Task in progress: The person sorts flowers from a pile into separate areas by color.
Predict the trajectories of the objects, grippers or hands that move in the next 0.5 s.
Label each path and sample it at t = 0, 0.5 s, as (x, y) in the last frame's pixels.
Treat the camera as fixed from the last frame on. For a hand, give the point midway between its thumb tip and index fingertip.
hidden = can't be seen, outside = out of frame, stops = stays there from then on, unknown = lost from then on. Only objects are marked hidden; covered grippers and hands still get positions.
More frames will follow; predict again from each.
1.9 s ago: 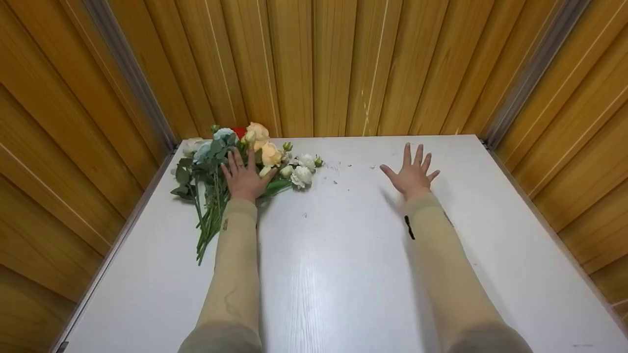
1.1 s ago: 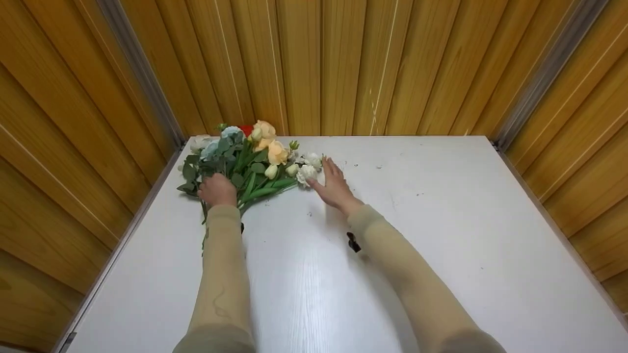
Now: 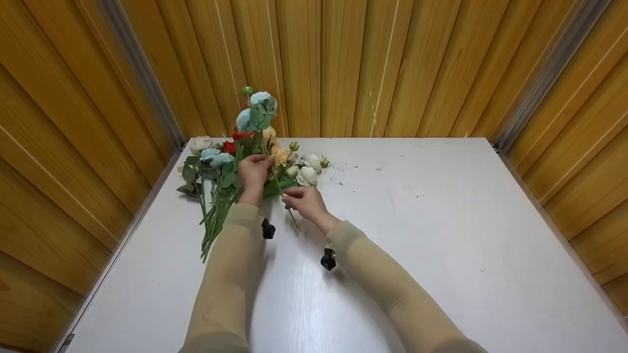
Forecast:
light blue flower stem: (266, 145) (296, 145)
left hand: (276, 159) (304, 157)
right hand: (288, 199) (312, 198)

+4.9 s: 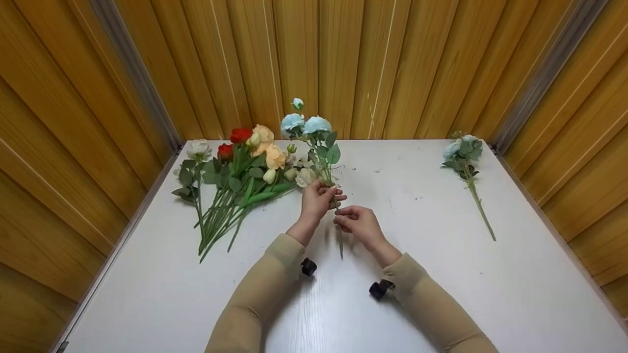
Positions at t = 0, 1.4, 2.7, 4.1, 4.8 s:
light blue flower stem: (324, 171) (455, 147) (489, 178) stops
pale yellow tulip: (242, 171) (242, 171) (235, 168) (265, 153) (320, 154)
left hand: (341, 190) (227, 194) (232, 192) (270, 179) (333, 184)
right hand: (342, 220) (459, 198) (493, 219) (428, 194) (335, 213)

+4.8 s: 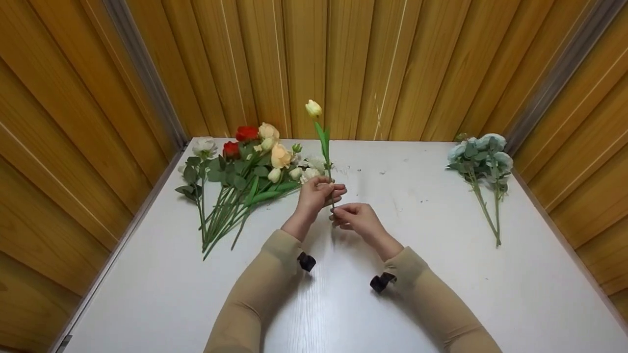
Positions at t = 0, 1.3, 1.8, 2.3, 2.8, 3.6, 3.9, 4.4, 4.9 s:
pale yellow tulip: (326, 155) (415, 165) (421, 177) stops
cream tulip: (249, 200) (249, 200) (253, 198) (253, 199) (257, 189) (322, 180) (328, 182) (348, 175) (398, 168)
left hand: (338, 185) (246, 218) (246, 218) (247, 216) (257, 203) (330, 189) (338, 192) (310, 189) (268, 206)
right hand: (340, 214) (422, 205) (431, 212) (433, 213) (433, 206) (346, 219) (338, 228) (357, 214) (402, 199)

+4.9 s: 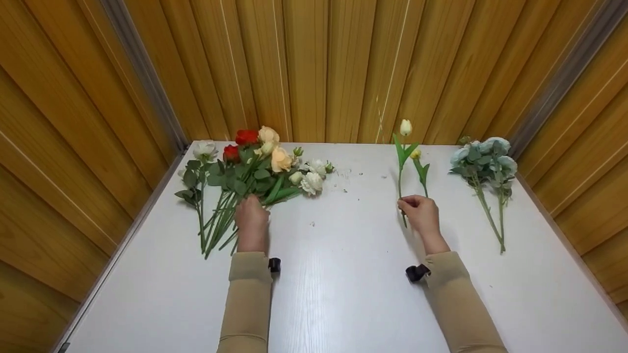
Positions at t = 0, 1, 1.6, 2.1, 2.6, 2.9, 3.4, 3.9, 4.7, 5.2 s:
cream tulip: (400, 173) (424, 184) stops
cream tulip: (269, 199) (270, 200) (273, 198) (280, 195) (289, 183) (304, 184) (327, 191) (333, 193) (405, 167) (422, 179)
left hand: (268, 211) (265, 218) (274, 213) (282, 206) (295, 192) (311, 192) (337, 200) (336, 197) (259, 189) (232, 202)
right hand: (405, 204) (430, 212) (430, 211) (425, 204) (390, 207) (364, 218) (340, 230) (345, 228) (414, 198) (431, 203)

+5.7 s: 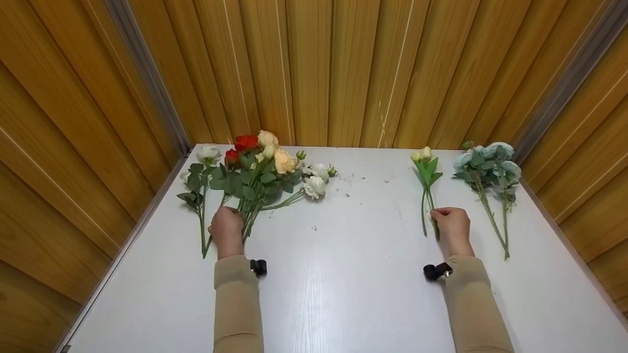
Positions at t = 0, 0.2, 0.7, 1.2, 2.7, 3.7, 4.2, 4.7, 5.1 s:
cream tulip: (246, 188) (246, 189) (247, 190) (247, 179) (334, 190) (391, 167) (429, 182) (432, 189) (433, 190)
left hand: (242, 217) (244, 217) (242, 211) (256, 197) (346, 211) (288, 197) (260, 209) (258, 215) (257, 215)
right hand: (437, 215) (437, 216) (437, 216) (438, 215) (345, 234) (389, 209) (427, 209) (432, 214) (433, 215)

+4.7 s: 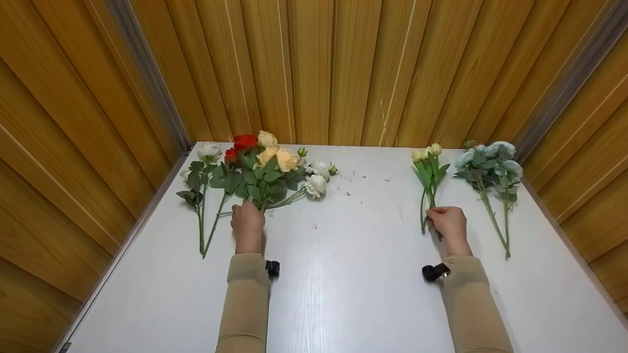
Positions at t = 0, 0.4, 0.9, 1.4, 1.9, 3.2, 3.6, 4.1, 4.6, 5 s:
peach rose: (271, 188) (271, 188) (269, 189) (269, 189) (279, 177) (355, 179) (381, 182) (383, 190) stops
left hand: (259, 214) (258, 214) (271, 209) (276, 205) (293, 197) (292, 198) (258, 210) (259, 220) (258, 218) (262, 212)
right hand: (433, 214) (434, 214) (434, 211) (435, 207) (407, 204) (364, 223) (387, 217) (392, 219) stops

